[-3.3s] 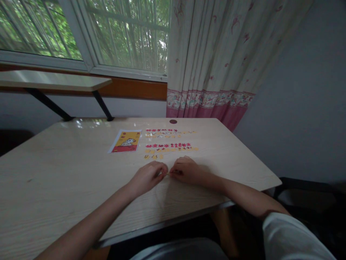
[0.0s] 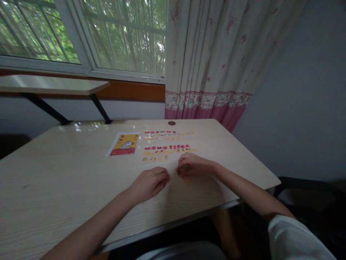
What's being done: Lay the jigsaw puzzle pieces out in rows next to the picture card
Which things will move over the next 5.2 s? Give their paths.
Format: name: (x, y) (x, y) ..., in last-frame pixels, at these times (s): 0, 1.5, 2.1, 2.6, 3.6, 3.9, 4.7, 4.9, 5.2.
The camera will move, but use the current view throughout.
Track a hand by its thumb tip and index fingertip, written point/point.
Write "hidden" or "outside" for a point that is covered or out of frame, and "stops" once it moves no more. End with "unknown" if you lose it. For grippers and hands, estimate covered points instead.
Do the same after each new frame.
yellow puzzle piece with red patch: (179, 173) (182, 144) (190, 132) (173, 157) stops
yellow puzzle piece: hidden hidden hidden hidden (179, 172) (177, 173) (171, 170) (169, 167) (170, 166)
left hand: (166, 181)/(168, 182) (167, 171)/(169, 173) (166, 177)/(169, 179) (167, 177)/(169, 180) (167, 177)/(169, 179) (167, 176)/(168, 177) (167, 172)/(166, 175) (166, 168)/(165, 174) (168, 175)/(166, 173)
right hand: (181, 177)/(178, 173) (184, 148)/(183, 143) (191, 136)/(190, 132) (174, 159)/(173, 157) (187, 174)/(184, 174) (184, 175)/(176, 171) (172, 174)/(172, 168) (174, 169)/(173, 164) (172, 166)/(172, 162)

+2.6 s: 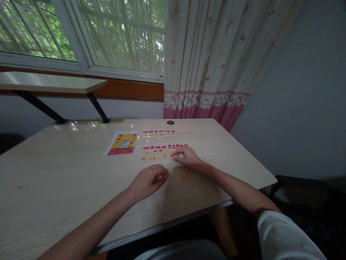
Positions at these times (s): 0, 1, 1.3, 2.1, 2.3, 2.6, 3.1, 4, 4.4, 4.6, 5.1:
yellow puzzle piece: hidden (178, 172) (176, 172) (170, 169) (168, 166) (169, 165) (166, 165) (185, 143) (184, 139) stops
left hand: (166, 177)/(168, 179) (166, 176)/(168, 179) (166, 175)/(167, 176) (166, 171)/(165, 175) (165, 168)/(164, 173) (167, 174)/(164, 173) (162, 167)/(162, 170) (163, 175)/(165, 171) (164, 177)/(165, 174) stops
right hand: (173, 159)/(172, 156) (186, 174)/(182, 173) (183, 174)/(175, 171) (171, 173)/(171, 167) (173, 168)/(172, 163) (171, 166)/(170, 162) (170, 165)/(170, 163) (189, 143)/(187, 144) (188, 140)/(186, 140) (188, 136)/(187, 136) (186, 137)/(185, 137)

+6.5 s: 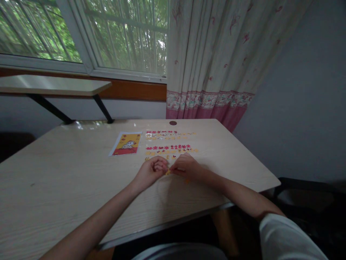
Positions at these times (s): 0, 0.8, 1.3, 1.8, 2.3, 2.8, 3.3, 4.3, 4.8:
yellow puzzle piece: (168, 172) (188, 137) (193, 137) stops
yellow puzzle piece: (188, 181) (188, 181) hidden hidden hidden (170, 164) (170, 162) (186, 144) (184, 155)
left hand: (165, 172)/(166, 166) (169, 175)/(173, 175) (184, 198)/(192, 183) (177, 178)/(177, 176) (175, 175)/(175, 178) (170, 164)/(169, 164) (169, 163)/(166, 160) (166, 165)/(167, 163) (167, 166)/(168, 165)
right hand: (171, 172)/(172, 172) (191, 139)/(190, 139) (194, 137)/(194, 137) (194, 138)/(192, 137) (192, 139)/(190, 138) (184, 149)/(183, 148) (174, 163)/(174, 163) (189, 146)/(188, 146) (188, 156)/(187, 156)

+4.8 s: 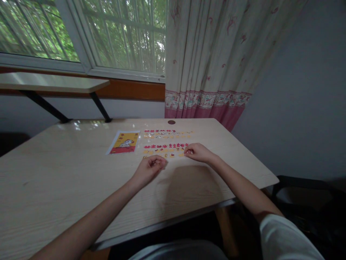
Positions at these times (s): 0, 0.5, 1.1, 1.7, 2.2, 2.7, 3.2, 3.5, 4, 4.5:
yellow and red picture card: (124, 143) (124, 143) (124, 143) (125, 148) (125, 154) (122, 150) stops
left hand: (166, 164)/(166, 164) (167, 165)/(167, 165) (140, 155)/(140, 150) (135, 168)/(133, 156) (138, 174)/(135, 162) (115, 140)/(114, 139) (116, 150)/(117, 146) stops
right hand: (186, 155)/(185, 155) (183, 155)/(182, 154) (200, 143)/(199, 144) (202, 144)/(200, 141) stops

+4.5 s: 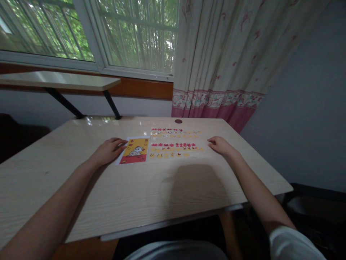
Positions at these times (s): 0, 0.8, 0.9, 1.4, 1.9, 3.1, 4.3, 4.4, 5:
yellow puzzle piece with red patch: (163, 149) (163, 149) (163, 149) (164, 149) (165, 149) (163, 162) (160, 168) stops
left hand: (126, 146)/(127, 143) (159, 147)/(160, 149) (163, 148)/(163, 151) (164, 149)/(164, 149) (163, 150)/(164, 150) (162, 163)/(160, 164) (156, 166)/(158, 163) (153, 165)/(156, 164) (151, 171)/(158, 172)
right hand: (209, 144)/(207, 141) (209, 144)/(207, 141) (209, 144)/(207, 141) (208, 144)/(207, 141) (208, 144)/(207, 141) (208, 144)/(207, 141) (189, 155)/(185, 153) (182, 164)/(179, 158) (169, 183)/(162, 170)

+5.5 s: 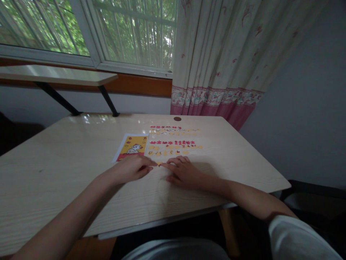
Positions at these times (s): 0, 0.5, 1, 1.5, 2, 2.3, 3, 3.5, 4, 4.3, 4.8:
yellow puzzle piece with red patch: (178, 152) (178, 152) (178, 152) (178, 152) (178, 152) (178, 153) (185, 161) (187, 159) (189, 164) stops
left hand: (150, 168)/(156, 168) (150, 168)/(156, 168) (150, 168)/(156, 169) (150, 168)/(156, 168) (151, 168)/(156, 166) (151, 165)/(156, 162) (155, 166)/(159, 164) (157, 166)/(160, 164) stops
right hand: (167, 180)/(162, 166) (167, 180)/(162, 167) (168, 180)/(162, 167) (168, 181)/(162, 167) (174, 165)/(169, 157) (181, 157)/(178, 154) (187, 165)/(185, 163) (188, 160)/(186, 159) (192, 163)/(191, 161) (191, 165)/(190, 163) (190, 164)/(189, 162)

